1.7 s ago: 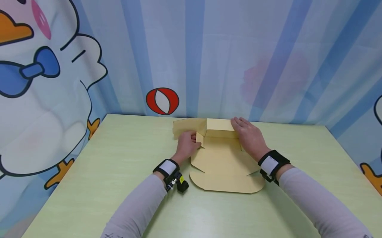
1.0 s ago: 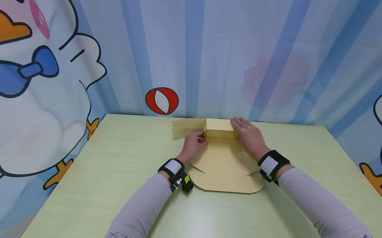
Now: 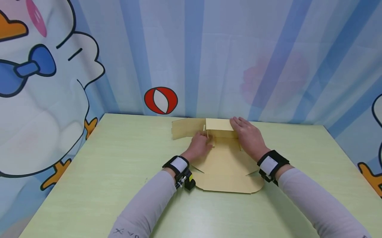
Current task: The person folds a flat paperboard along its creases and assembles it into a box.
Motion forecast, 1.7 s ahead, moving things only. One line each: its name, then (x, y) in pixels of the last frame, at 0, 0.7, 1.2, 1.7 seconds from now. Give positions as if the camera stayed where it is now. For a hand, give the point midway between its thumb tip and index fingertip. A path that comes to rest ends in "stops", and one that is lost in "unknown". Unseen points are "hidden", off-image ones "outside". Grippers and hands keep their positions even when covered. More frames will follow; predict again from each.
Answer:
left hand: (211, 140) (210, 143) (208, 140) (201, 141)

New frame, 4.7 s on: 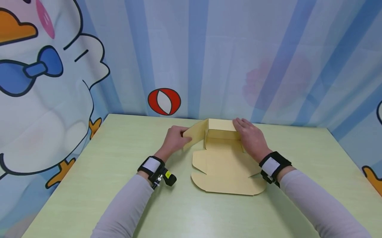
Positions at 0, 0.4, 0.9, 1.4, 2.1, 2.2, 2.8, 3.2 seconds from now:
left hand: (192, 134) (197, 134) (200, 134) (203, 137) (209, 139) (210, 139) (210, 140) (209, 137)

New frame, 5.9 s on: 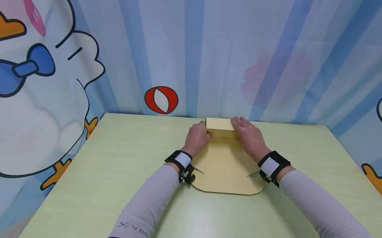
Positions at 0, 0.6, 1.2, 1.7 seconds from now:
left hand: (205, 131) (205, 131) (205, 131) (214, 125)

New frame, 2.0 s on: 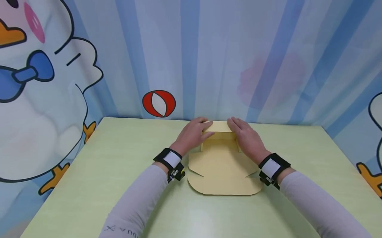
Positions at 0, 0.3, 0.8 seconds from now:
tan paperboard box: (223, 156) (220, 156) (216, 142)
left hand: (211, 127) (203, 126) (182, 132)
right hand: (229, 125) (231, 127) (239, 131)

